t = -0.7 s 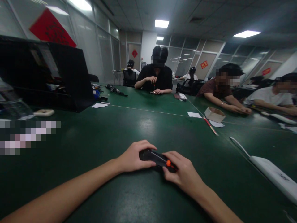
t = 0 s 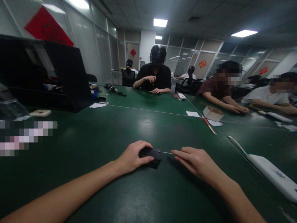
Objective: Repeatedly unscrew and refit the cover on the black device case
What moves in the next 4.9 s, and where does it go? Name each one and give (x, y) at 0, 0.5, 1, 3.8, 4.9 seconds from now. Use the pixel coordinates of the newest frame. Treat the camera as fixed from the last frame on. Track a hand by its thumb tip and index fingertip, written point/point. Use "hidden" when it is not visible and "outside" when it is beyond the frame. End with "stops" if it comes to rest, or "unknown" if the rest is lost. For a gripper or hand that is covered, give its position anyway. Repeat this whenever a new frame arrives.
black device case with green circuit board: (152, 160) (152, 161) (154, 167) (148, 168) (156, 156)
black case cover: (150, 154) (150, 154) (152, 160) (141, 136) (155, 153)
orange and black screwdriver: (173, 154) (173, 155) (165, 157) (180, 167) (180, 167)
left hand: (153, 158)/(153, 149) (154, 157)/(153, 148) (156, 167)/(156, 155) (140, 130)/(147, 132) (156, 159)/(157, 143)
right hand: (178, 158)/(170, 152) (177, 158)/(170, 152) (171, 163)/(162, 154) (173, 166)/(171, 141) (158, 163)/(158, 146)

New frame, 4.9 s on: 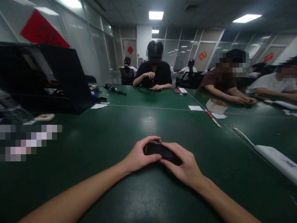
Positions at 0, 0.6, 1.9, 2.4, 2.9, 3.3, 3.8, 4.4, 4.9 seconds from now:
black device case with green circuit board: (161, 153) (161, 150) (154, 143) (155, 143) (140, 129) (142, 130) (142, 131) (144, 135) (144, 136)
black case cover: (159, 150) (161, 149) (157, 144) (156, 144) (143, 130) (145, 131) (147, 131) (148, 136) (149, 136)
orange and black screwdriver: (186, 163) (186, 163) (186, 163) (186, 163) (177, 150) (173, 149) (173, 151) (172, 158) (173, 158)
left hand: (161, 155)/(161, 139) (151, 138)/(157, 136) (161, 152)/(161, 142) (161, 157)/(159, 143) (150, 139)/(145, 132) (151, 142)/(146, 134) (151, 142)/(147, 132) (150, 144)/(146, 131) (149, 146)/(146, 133)
right hand: (163, 159)/(163, 143) (169, 147)/(166, 136) (162, 153)/(164, 152) (161, 154)/(159, 159) (175, 150)/(176, 154) (172, 150)/(169, 149) (171, 151)/(168, 149) (169, 156)/(162, 151) (167, 156)/(162, 149)

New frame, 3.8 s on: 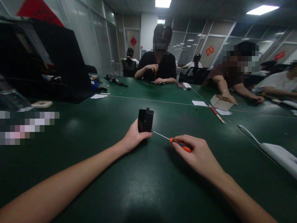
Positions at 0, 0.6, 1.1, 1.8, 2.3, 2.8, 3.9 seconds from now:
black device case with green circuit board: (144, 122) (145, 126) (145, 127) (145, 129) (149, 130) (150, 130) (157, 139)
black case cover: (148, 123) (150, 127) (150, 128) (149, 130) (153, 131) (156, 131) (162, 138)
orange and black screwdriver: (176, 142) (174, 150) (175, 150) (179, 146) (179, 148) (181, 152) (173, 151)
left hand: (152, 134)/(149, 124) (151, 136)/(148, 122) (150, 138)/(147, 124) (152, 129)/(149, 124) (155, 133)/(152, 124) (156, 135)/(152, 125) (165, 145)/(161, 132)
right hand: (173, 143)/(170, 142) (171, 149)/(163, 144) (169, 148)/(164, 141) (174, 145)/(167, 142) (173, 147)/(165, 142) (175, 144)/(164, 141) (160, 155)/(167, 147)

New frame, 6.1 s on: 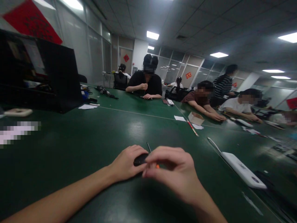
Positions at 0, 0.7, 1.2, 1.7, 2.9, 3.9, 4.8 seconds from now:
black device case with green circuit board: hidden (145, 163) (144, 162) (145, 167) (140, 164) (144, 160) (148, 156)
black case cover: hidden (144, 158) (144, 156) (144, 161) (135, 141) (138, 142) (146, 153)
orange and black screwdriver: (157, 165) (161, 169) (165, 154) (163, 157) (159, 152) stops
right hand: (147, 173)/(142, 167) (159, 167)/(152, 160) (166, 158)/(158, 153) (164, 162)/(156, 157) (160, 155)/(158, 153) (149, 168)/(146, 156) (151, 164)/(155, 143)

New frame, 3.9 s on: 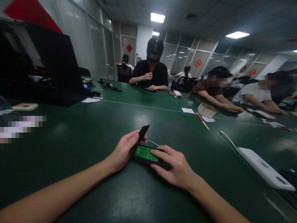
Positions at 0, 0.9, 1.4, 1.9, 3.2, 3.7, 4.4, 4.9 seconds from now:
black device case with green circuit board: (148, 156) (153, 152) (153, 150) (147, 153) (148, 145) (144, 141) (131, 126) (133, 128)
black case cover: (141, 136) (151, 149) (154, 148) (146, 153) (152, 146) (148, 142) (134, 127) (137, 128)
left hand: (139, 134)/(148, 132) (149, 152)/(151, 135) (143, 139)/(147, 137) (149, 149)/(147, 140) (158, 165)/(161, 149) (153, 156)/(154, 145) (140, 138)/(137, 133) (141, 138)/(139, 136)
right hand: (155, 165)/(150, 151) (156, 160)/(161, 138) (158, 155)/(158, 139) (154, 156)/(153, 144) (153, 156)/(145, 155) (159, 146)/(154, 153) (161, 147)/(158, 145) (160, 148)/(157, 145)

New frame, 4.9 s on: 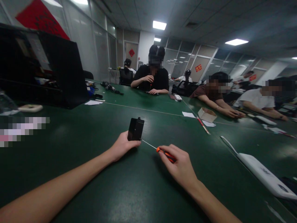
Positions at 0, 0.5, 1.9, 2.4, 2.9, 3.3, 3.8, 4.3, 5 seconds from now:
black device case with green circuit board: (135, 131) (136, 132) (137, 132) (139, 136) (140, 136) (140, 137) (141, 138) (141, 137) (136, 133)
black case cover: (138, 131) (141, 133) (141, 132) (143, 136) (145, 137) (145, 137) (146, 138) (146, 138) (139, 134)
orange and black screwdriver: (162, 152) (162, 158) (158, 157) (161, 156) (162, 160) (164, 157) (165, 157) (164, 161) (161, 159)
left hand: (141, 142)/(139, 139) (142, 144)/(139, 140) (144, 142)/(140, 141) (143, 138)/(142, 139) (144, 142)/(140, 139) (144, 144)/(139, 138) (144, 145)/(138, 139) (142, 144)/(137, 136) (139, 133)/(138, 137)
right hand: (160, 152)/(157, 149) (159, 151)/(151, 153) (158, 156)/(154, 150) (160, 154)/(154, 148) (160, 152)/(153, 150) (160, 156)/(153, 150) (161, 151)/(156, 148) (159, 153)/(153, 154) (157, 157)/(151, 152)

